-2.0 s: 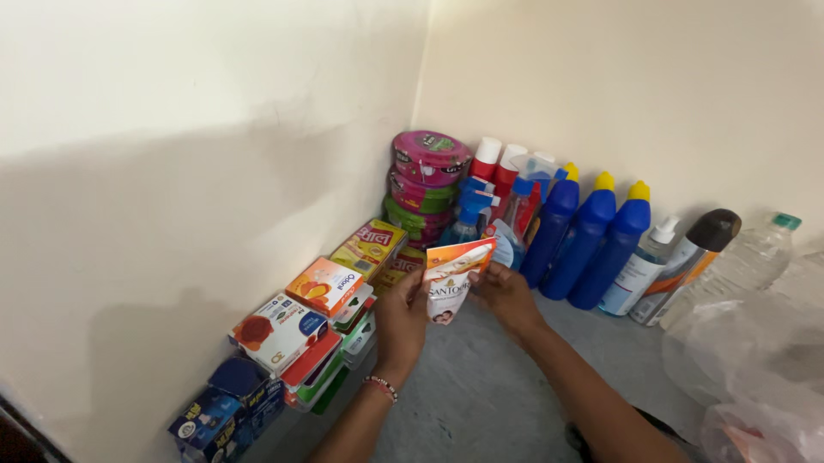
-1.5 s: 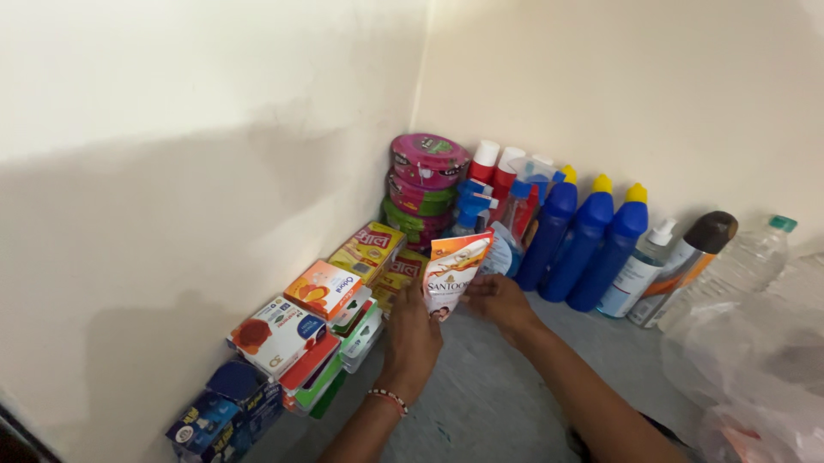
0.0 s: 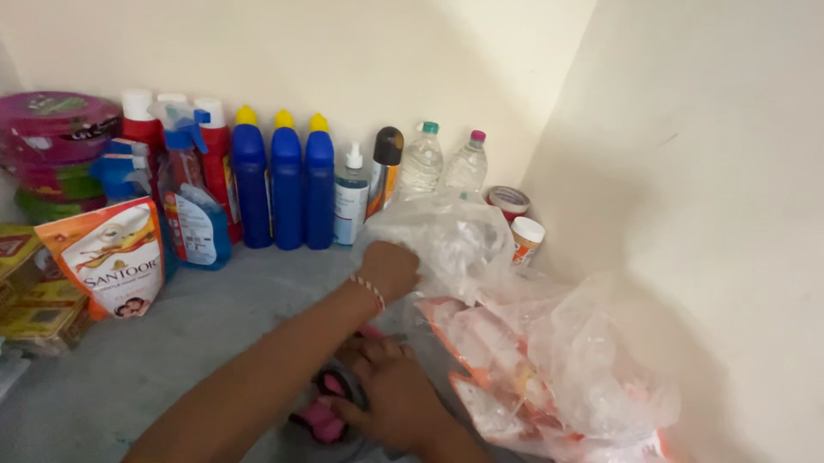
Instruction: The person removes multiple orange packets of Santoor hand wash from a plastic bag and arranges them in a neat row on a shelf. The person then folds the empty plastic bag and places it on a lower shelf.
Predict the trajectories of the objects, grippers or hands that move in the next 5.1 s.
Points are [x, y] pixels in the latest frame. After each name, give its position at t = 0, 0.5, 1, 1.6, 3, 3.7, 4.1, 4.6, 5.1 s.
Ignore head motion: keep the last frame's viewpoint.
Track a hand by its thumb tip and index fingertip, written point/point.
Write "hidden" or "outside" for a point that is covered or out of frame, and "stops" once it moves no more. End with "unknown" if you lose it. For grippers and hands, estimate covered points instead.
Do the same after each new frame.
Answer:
orange Santoor hand wash pouch: hidden hidden hidden hidden [269, 379] [273, 314] [195, 300] [92, 291] [102, 290]
grey and pink cloth: [335, 405] [343, 425] [326, 423] [321, 434] [341, 375] [301, 392] [282, 416] [285, 414] [288, 409]
translucent plastic bag of pouches: [554, 373] [559, 381] [539, 372] [549, 382] [363, 385] stops
empty clear plastic bag: [440, 242] [419, 245] stops
left hand: [415, 275]/[410, 272] [480, 327]/[476, 316] [457, 348]/[440, 341] [497, 371]/[524, 348] [214, 321]/[259, 321] [283, 349]/[281, 313] [166, 281]/[203, 286] [74, 279]/[85, 274] [39, 274]/[67, 280]
right hand: [331, 408]/[336, 349] [339, 410]/[344, 361] [334, 435]/[326, 368] [331, 436]/[323, 372] [350, 338]/[373, 312] [281, 432]/[306, 357] [293, 448]/[259, 404] [291, 440]/[264, 404] [295, 438]/[272, 405]

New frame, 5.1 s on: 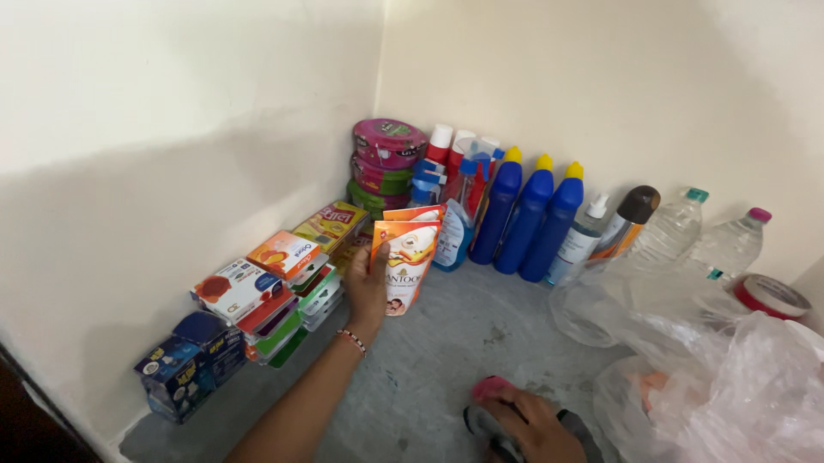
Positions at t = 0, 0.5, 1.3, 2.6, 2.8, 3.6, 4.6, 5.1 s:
orange Santoor hand wash pouch: [404, 266] [411, 268] [424, 243] stops
orange Santoor hand wash pouch: hidden hidden hidden [605, 312] [548, 364] [478, 352] [436, 296] [401, 284]
grey and pink cloth: [502, 418] [503, 423] [545, 435] [573, 448] [581, 442] [537, 363] [474, 395] [471, 397]
translucent plastic bag of pouches: [721, 399] [721, 399] outside [723, 429] stops
left hand: [385, 245]/[390, 253] [401, 256]/[365, 235] outside [523, 295]/[546, 294] [499, 360]/[526, 351] [467, 334]/[495, 345] [433, 276]/[435, 277] [401, 266]/[402, 261]
right hand: [497, 447]/[487, 406] [502, 433]/[480, 407] [517, 443]/[524, 403] [584, 390]/[582, 405] [630, 379]/[577, 372] [514, 338]/[554, 302] [460, 397]/[473, 364] [455, 402]/[465, 373]

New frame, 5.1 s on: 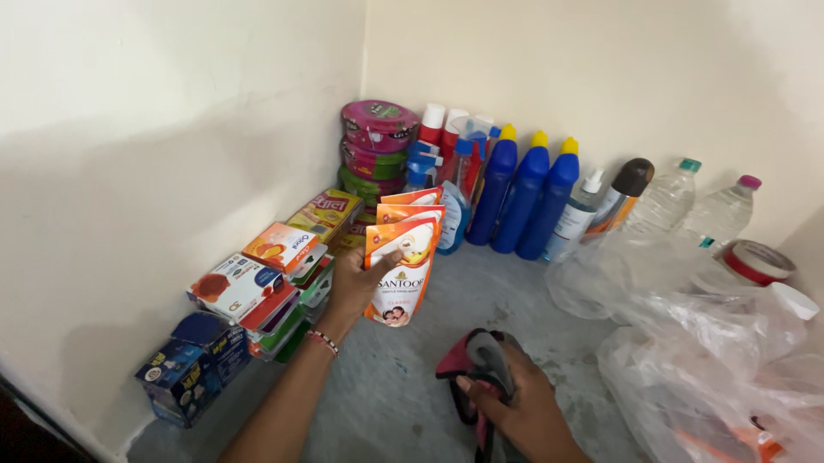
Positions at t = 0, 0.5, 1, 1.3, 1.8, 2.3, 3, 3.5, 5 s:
orange Santoor hand wash pouch: hidden hidden hidden hidden hidden outside [759, 307] [500, 275] [488, 332]
grey and pink cloth: [479, 379] [479, 380] [477, 380] [478, 383] [540, 411] [531, 402] [549, 432] [560, 404] [545, 375]
translucent plastic bag of pouches: [715, 392] [715, 392] [715, 392] [715, 392] [715, 392] outside [794, 432] stops
left hand: [400, 254]/[400, 249] [386, 243]/[392, 251] [372, 232]/[382, 230] [379, 235]/[384, 231] [548, 335]/[556, 312] outside [720, 308]/[707, 294] [512, 299]/[492, 244] [456, 291]/[492, 298]
right hand: [464, 386]/[471, 357] [461, 392]/[472, 358] [456, 393]/[474, 358] [453, 400]/[464, 364] [506, 408]/[513, 370] [513, 429]/[518, 380] [518, 446]/[523, 383] [559, 376]/[588, 363] [555, 317]/[551, 310]

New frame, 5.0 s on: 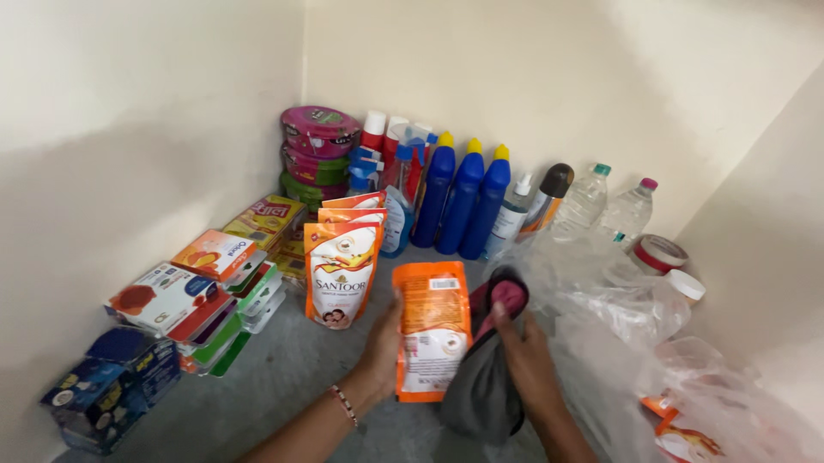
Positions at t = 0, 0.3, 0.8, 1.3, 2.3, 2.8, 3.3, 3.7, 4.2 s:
orange Santoor hand wash pouch: [433, 331] [441, 318] [409, 339] [423, 359] [337, 291] [334, 290] [320, 289] stops
grey and pink cloth: [487, 367] [470, 384] [427, 386] [478, 364] [448, 375] [440, 378] [434, 375] stops
left hand: [400, 293]/[436, 297] [391, 292]/[434, 293] [409, 307]/[441, 325] [416, 321]/[445, 329] [312, 238]/[320, 242] [335, 256]/[318, 250] [299, 290]/[304, 280] [312, 289]/[306, 273] [313, 271]/[314, 263]
right hand: [492, 311]/[490, 304] [471, 345]/[476, 319] [450, 432]/[416, 377] [475, 331]/[487, 303] [442, 348]/[449, 341] [428, 357]/[434, 349] [418, 363]/[424, 348] [418, 365]/[423, 340] [415, 368]/[420, 343]

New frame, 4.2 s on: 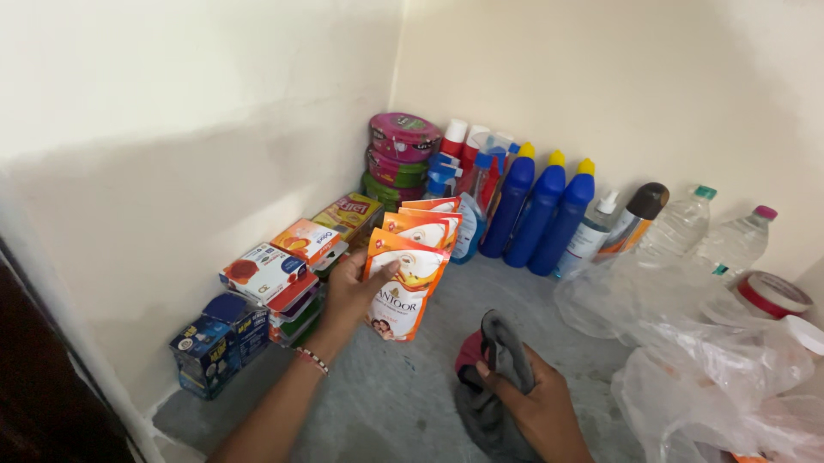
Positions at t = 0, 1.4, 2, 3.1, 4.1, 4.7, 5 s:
orange Santoor hand wash pouch: [400, 286] [399, 293] [400, 296] [418, 291] stops
orange Santoor hand wash pouch: hidden hidden hidden outside [689, 330] [574, 319] [527, 315]
grey and pink cloth: [494, 383] [482, 384] [482, 384] [525, 425] [534, 440] [540, 343] [528, 361]
translucent plastic bag of pouches: [721, 399] [721, 399] [721, 399] outside outside stops
left hand: [396, 266]/[396, 258] [394, 270]/[380, 250] [401, 278]/[384, 256] outside [680, 267]/[671, 274] [508, 292]/[533, 296] [517, 320]/[558, 323]
right hand: [483, 374]/[489, 351] [450, 273]/[463, 253] [445, 291]/[457, 267] outside/[592, 460] outside/[546, 415] [514, 357]/[563, 306] [552, 324]/[563, 291]

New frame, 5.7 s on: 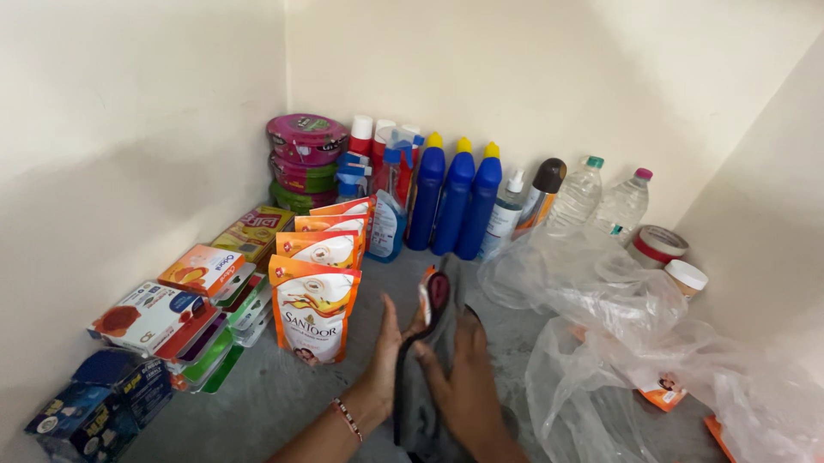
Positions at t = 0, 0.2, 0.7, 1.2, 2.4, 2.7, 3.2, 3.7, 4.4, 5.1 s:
orange Santoor hand wash pouch: [426, 306] [453, 298] [451, 320] [428, 318] [304, 336] [305, 339] [293, 340] [291, 347] stops
orange Santoor hand wash pouch: [662, 388] [662, 388] [662, 388] [662, 388] [662, 388] [662, 388] [662, 388] [662, 388] [677, 397] [660, 352]
grey and pink cloth: [435, 360] [444, 386] [496, 359] [459, 342] [444, 369] [441, 372] [441, 364] [469, 444] outside [544, 452]
translucent plastic bag of pouches: [663, 386] [663, 386] [663, 386] [663, 386] [663, 386] [663, 386] [663, 386] [663, 386] [726, 462] outside
left hand: [384, 298]/[449, 306] [407, 295]/[439, 286] [432, 316]/[439, 309] [430, 315]/[441, 306] [264, 321]/[283, 315] [288, 350]/[294, 337] [255, 355]/[200, 315] [542, 394]/[557, 373] [667, 407]/[685, 384] [634, 323]/[654, 317]
right hand: [422, 347]/[459, 307] [464, 321]/[474, 313] [523, 303]/[543, 294] [459, 315]/[481, 285] [443, 337]/[456, 312] [440, 340]/[453, 312] [448, 330]/[466, 305] [487, 412]/[500, 373] [571, 458]/[603, 412] [576, 451]/[594, 417]

